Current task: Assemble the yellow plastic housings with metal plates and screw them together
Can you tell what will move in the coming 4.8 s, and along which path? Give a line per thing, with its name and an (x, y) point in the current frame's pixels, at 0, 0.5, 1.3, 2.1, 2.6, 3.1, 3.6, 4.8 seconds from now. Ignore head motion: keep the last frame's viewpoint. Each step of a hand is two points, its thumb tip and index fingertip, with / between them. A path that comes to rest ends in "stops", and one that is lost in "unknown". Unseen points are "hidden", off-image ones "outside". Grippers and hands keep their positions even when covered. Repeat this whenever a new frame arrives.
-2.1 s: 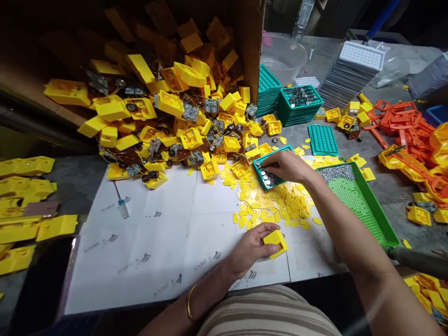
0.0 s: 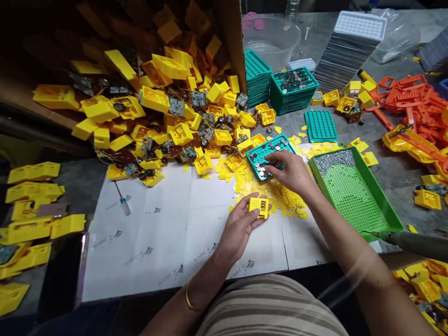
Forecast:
yellow plastic housing: (259, 207) (259, 203) (266, 206) (272, 221) (267, 212) (272, 218) (273, 219) (275, 221)
left hand: (262, 207)/(258, 197) (261, 203)/(258, 192) (271, 210)/(263, 196) (278, 224)/(274, 210) (267, 211)/(264, 198) (275, 218)/(265, 209) (275, 220)/(265, 210) (275, 220)/(276, 207)
right hand: (266, 167)/(264, 162) (277, 190)/(273, 183) (274, 208)/(274, 209) (275, 222)/(268, 212) (276, 222)/(275, 209) (278, 225)/(276, 220) (283, 225)/(279, 221) (285, 227)/(280, 222)

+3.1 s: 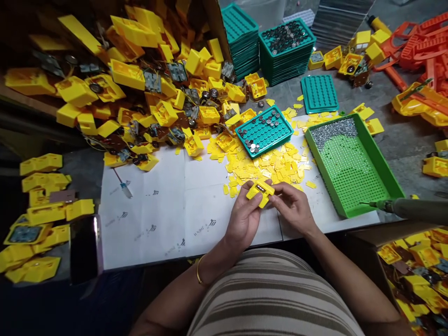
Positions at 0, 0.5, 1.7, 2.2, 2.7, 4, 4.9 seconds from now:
yellow plastic housing: (260, 192) (262, 193) (264, 195) (263, 196) (262, 199) (260, 221) (269, 227)
left hand: (263, 192)/(255, 184) (264, 194)/(254, 185) (264, 194)/(265, 182) (257, 193)/(265, 189) (258, 196)/(270, 196) (257, 229)/(255, 209) (266, 238)/(269, 219)
right hand: (266, 199)/(266, 195) (270, 198)/(269, 195) (273, 200)/(270, 197) (273, 199)/(268, 197) (274, 206)/(267, 199) (273, 235)/(268, 217) (274, 237)/(272, 225)

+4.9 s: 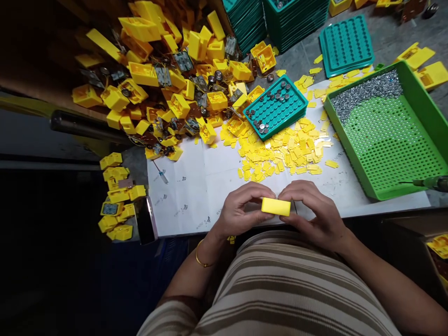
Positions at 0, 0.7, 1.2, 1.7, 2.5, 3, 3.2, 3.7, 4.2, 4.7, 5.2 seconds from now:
yellow plastic housing: (276, 206) (277, 184) (269, 187) (226, 183) (224, 185) (222, 184) (213, 182) (210, 195) (223, 200) (232, 202) (239, 201)
silver button battery: hidden hidden hidden hidden hidden hidden (233, 190) hidden hidden hidden (243, 199)
left hand: (274, 217)/(276, 199) (269, 194)/(270, 178) (262, 191)/(262, 181) (234, 196)/(228, 187) (232, 189)/(221, 174) (228, 189)/(216, 176) (218, 187)/(207, 175) (198, 193)/(212, 183) (212, 199)/(223, 190) (220, 200)/(231, 191) (233, 203)/(237, 190)
right hand: (281, 217)/(279, 204) (282, 189)/(282, 180) (272, 189)/(274, 183) (274, 191)/(270, 182) (272, 194)/(266, 192) (272, 195)/(265, 192) (264, 195)/(258, 192) (240, 195)/(237, 194) (254, 195)/(252, 195) (263, 195)/(259, 194) (244, 201)/(243, 199)

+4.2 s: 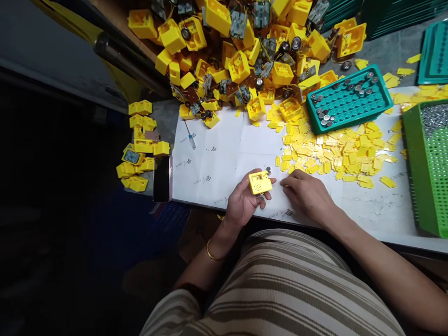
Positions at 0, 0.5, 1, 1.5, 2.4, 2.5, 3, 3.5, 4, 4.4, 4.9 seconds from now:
yellow plastic housing: (260, 182) (269, 187) (282, 189) (285, 183) (282, 178) (280, 176) (241, 179) (260, 179) (268, 176) (270, 178) (266, 178)
silver button battery: hidden hidden (289, 188) (284, 185) (275, 181) (275, 180) (236, 181) (254, 179) hidden hidden hidden
left hand: (251, 177)/(261, 172) (260, 181)/(269, 176) (277, 189)/(278, 177) (290, 191)/(281, 181) (276, 180)/(276, 174) (272, 178)/(273, 173) (232, 177)/(233, 173) (250, 176)/(251, 173) (264, 179)/(264, 173) (266, 181)/(267, 175) (260, 180)/(262, 174)
right hand: (287, 187)/(282, 186) (297, 190)/(290, 188) (291, 190)/(288, 188) (293, 188)/(292, 197) (285, 192)/(276, 186) (286, 191)/(276, 186) (268, 173)/(268, 173) (282, 177)/(281, 179) (271, 183)/(270, 183) (271, 184)/(272, 187) (271, 185)/(266, 183)

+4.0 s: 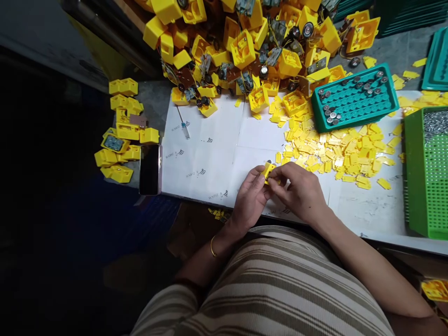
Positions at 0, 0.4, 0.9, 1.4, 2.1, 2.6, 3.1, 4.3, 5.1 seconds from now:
yellow plastic housing: (269, 173) (270, 175) (266, 175) (267, 177) (268, 179) (274, 185) (272, 179) (273, 190) (291, 192)
silver button battery: hidden hidden hidden (270, 178) hidden hidden hidden hidden (303, 205)
left hand: (264, 176)/(265, 170) (266, 178)/(267, 171) (260, 176)/(261, 170) (259, 176)/(261, 169) (266, 182)/(267, 175) (266, 185)/(271, 178) (260, 177)/(265, 171) (261, 183)/(274, 179) (283, 183)/(297, 179)
right hand: (271, 180)/(270, 181) (271, 181)/(271, 185) (270, 182)/(266, 180) (273, 180)/(271, 180) (269, 184)/(276, 184) (269, 186)/(274, 175) (335, 189)/(329, 187) (301, 234)/(295, 229) (305, 211)/(302, 208)

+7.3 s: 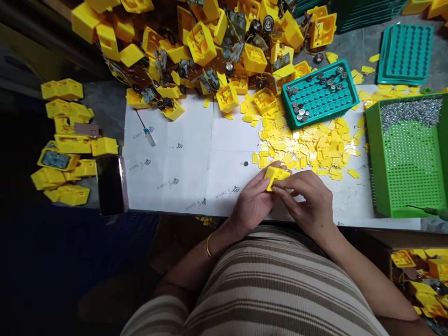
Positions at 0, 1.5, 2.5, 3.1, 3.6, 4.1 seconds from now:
yellow plastic housing: (276, 177) (260, 181) (244, 176) (251, 180) (253, 181) (263, 185)
silver button battery: (246, 163) (246, 163) (246, 183) hidden hidden hidden
left hand: (270, 178)/(280, 164) (251, 175)/(264, 163) (238, 174)/(242, 165) (249, 179)/(250, 170) (249, 181)/(255, 171) (254, 184)/(261, 171)
right hand: (277, 189)/(275, 188) (270, 175)/(266, 158) (250, 186)/(248, 184) (256, 188)/(258, 191) (257, 188)/(257, 193) (260, 190)/(257, 173)

